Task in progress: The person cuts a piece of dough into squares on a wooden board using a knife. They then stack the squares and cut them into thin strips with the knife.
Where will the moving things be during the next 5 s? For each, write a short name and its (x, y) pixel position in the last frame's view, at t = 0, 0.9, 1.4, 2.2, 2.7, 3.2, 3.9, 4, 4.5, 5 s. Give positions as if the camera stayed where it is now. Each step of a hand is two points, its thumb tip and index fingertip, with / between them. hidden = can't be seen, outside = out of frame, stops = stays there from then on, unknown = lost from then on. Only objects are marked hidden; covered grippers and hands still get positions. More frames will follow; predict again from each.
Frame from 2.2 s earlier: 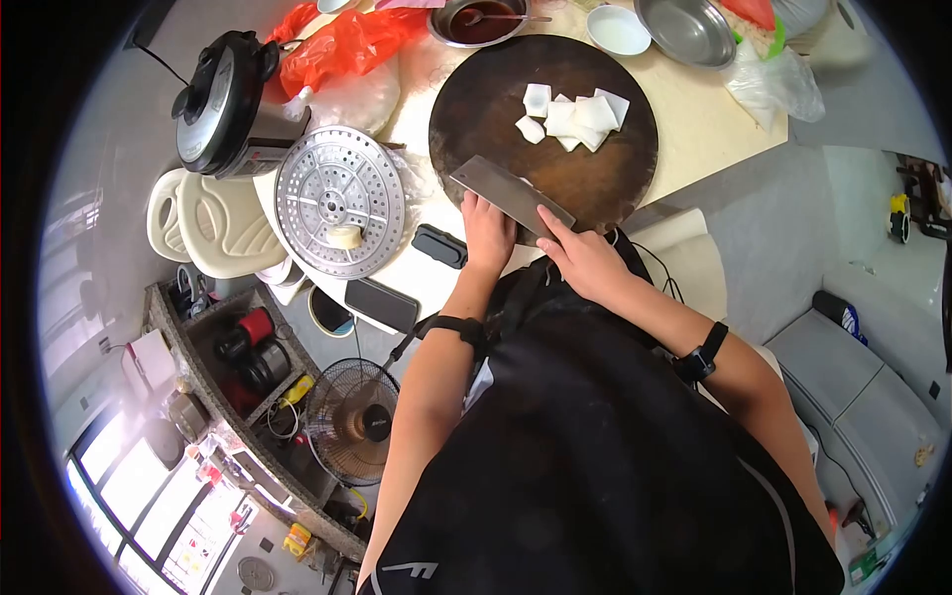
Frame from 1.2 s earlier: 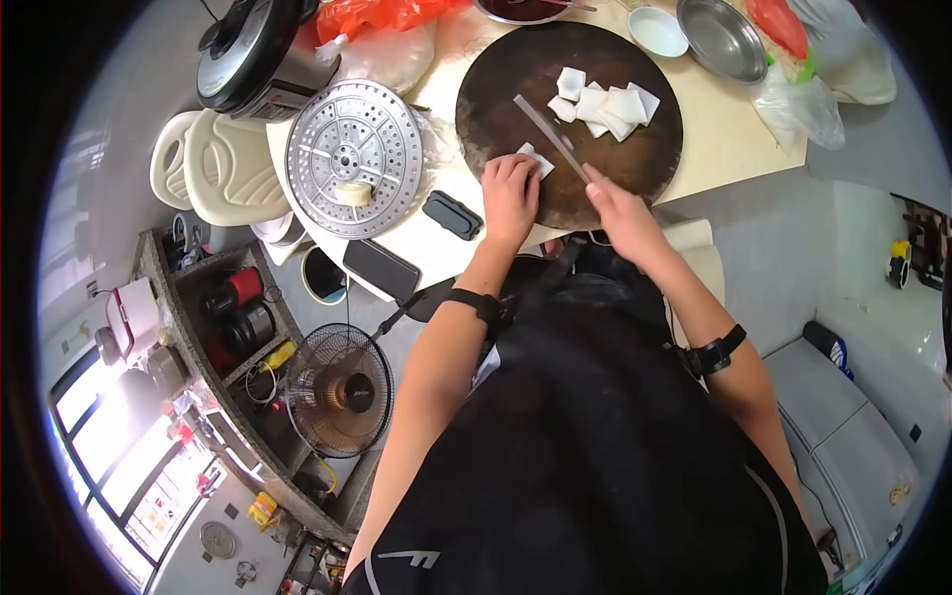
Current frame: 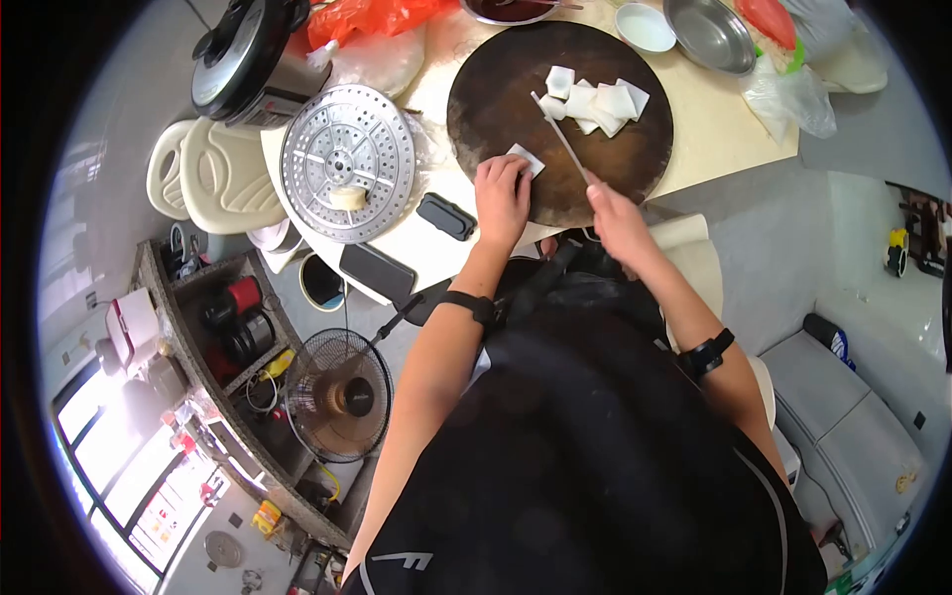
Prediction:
steel cleaver with wooden handle: (565, 143) (541, 183) (538, 175) (539, 181) (555, 160) (544, 182) (539, 181) (539, 182) (554, 160) (545, 185)
right hand: (587, 192)/(583, 183) (567, 226)/(569, 198) (578, 212)/(576, 195) (573, 224)/(575, 201) (591, 199)/(583, 197) (579, 220)/(581, 202) (573, 222)/(578, 201) (571, 222)/(577, 198) (593, 195)/(586, 184) (584, 223)/(584, 204)

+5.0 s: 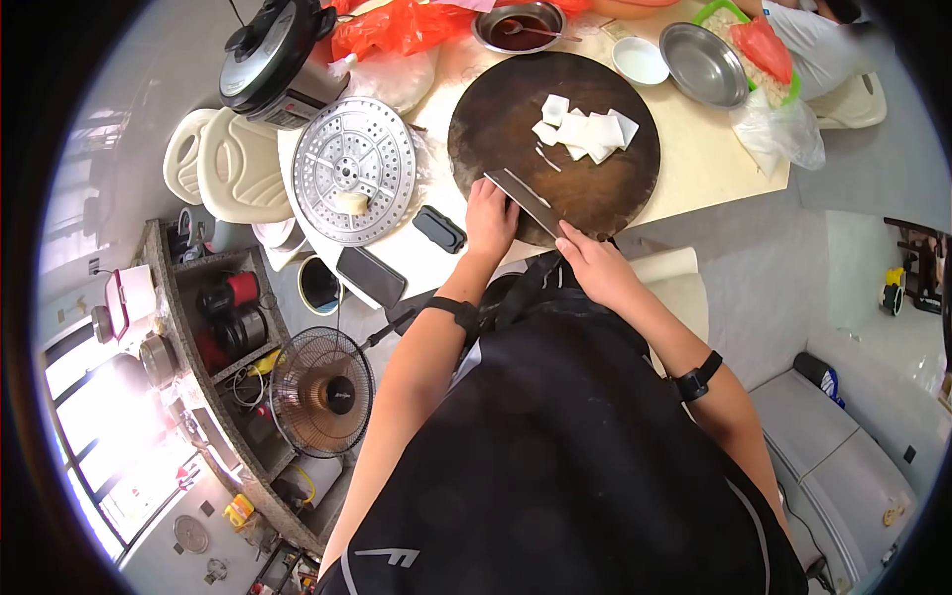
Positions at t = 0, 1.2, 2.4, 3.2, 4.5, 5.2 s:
steel cleaver with wooden handle: (530, 204) (526, 204) (553, 180) (525, 204) (590, 153) (661, 108)
left hand: (514, 201)/(513, 185) (513, 203)/(512, 189) (515, 198)/(512, 191) (512, 203)/(512, 189) (532, 131)/(562, 134) (597, 116)/(601, 113)
right hand: (562, 240)/(566, 224) (558, 238)/(565, 223) (578, 203)/(571, 239) (557, 238)/(563, 228) (643, 167)/(600, 195) (697, 115)/(697, 153)

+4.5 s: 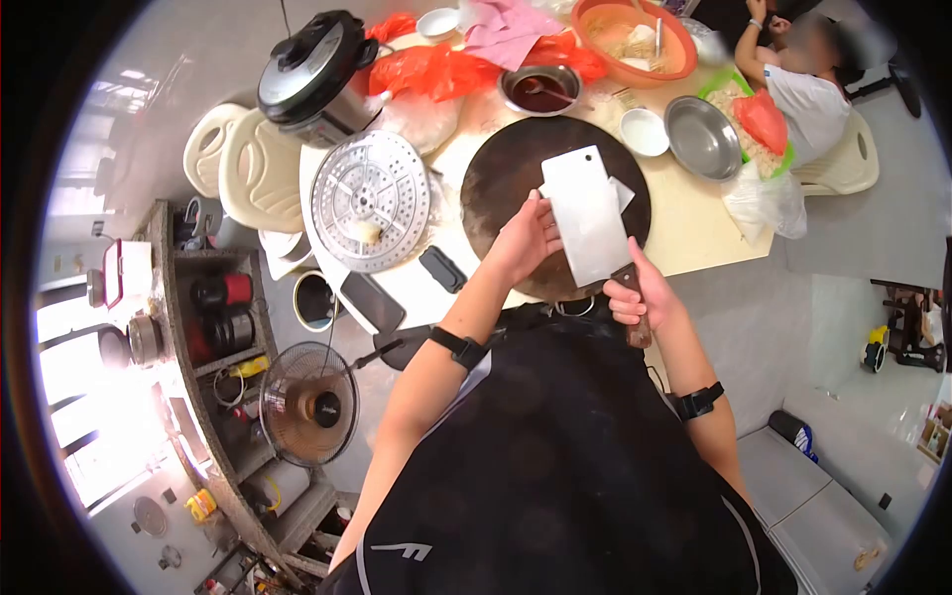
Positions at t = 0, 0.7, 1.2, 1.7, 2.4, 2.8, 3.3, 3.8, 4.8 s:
steel cleaver with wooden handle: (588, 220) (655, 184) (684, 178) (679, 164) (664, 160) (668, 156) (669, 163) (673, 165) (664, 176)
left hand: (540, 195)/(565, 199) (598, 185)/(602, 182) (623, 171)/(631, 169) (611, 158)/(638, 155) (596, 157)/(630, 154) (584, 175)/(602, 189) (573, 168)/(569, 190) (592, 189)/(581, 177) (587, 192)/(586, 184)
right hand: (632, 236)/(592, 258) (686, 191)/(681, 226) (712, 186)/(717, 222) (704, 166)/(730, 205) (693, 164)/(716, 203) (696, 161)/(724, 205) (697, 167)/(724, 211) (699, 170)/(724, 215) (689, 177)/(712, 222)

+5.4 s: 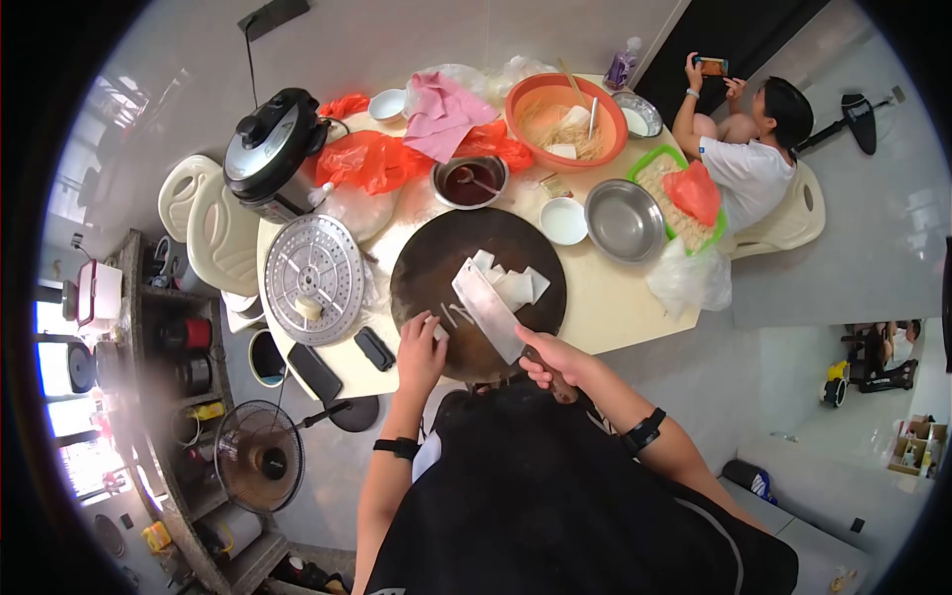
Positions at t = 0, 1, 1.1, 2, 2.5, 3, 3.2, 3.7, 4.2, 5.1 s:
steel cleaver with wooden handle: (491, 315) (435, 343) (434, 343) (439, 349) stops
left hand: (445, 338)/(438, 318) (439, 354)/(435, 335) (437, 354)/(434, 337) (436, 353)/(433, 335) (442, 359)/(437, 337) (439, 355)/(435, 338) stops
right hand: (517, 326)/(516, 352) (454, 379)/(461, 350) (453, 381)/(459, 353) (462, 388)/(464, 356) (470, 382)/(466, 354) (472, 387)/(471, 355) (472, 391)/(468, 360) stops

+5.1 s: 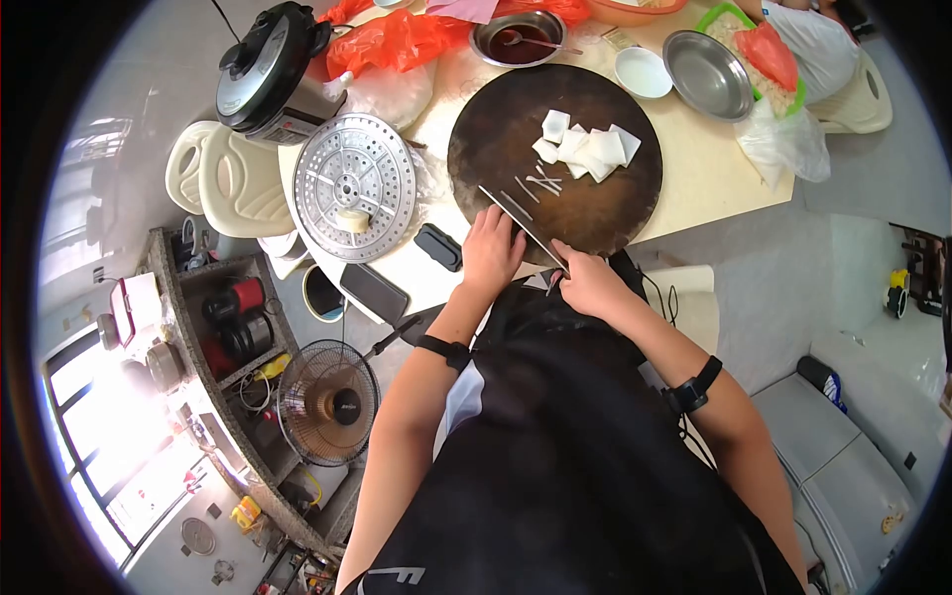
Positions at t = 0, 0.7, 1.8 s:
steel cleaver with wooden handle: (525, 231) (564, 201) (527, 231)
right hand: (567, 277)/(560, 243) (584, 261)/(575, 252) (572, 280)/(563, 250)

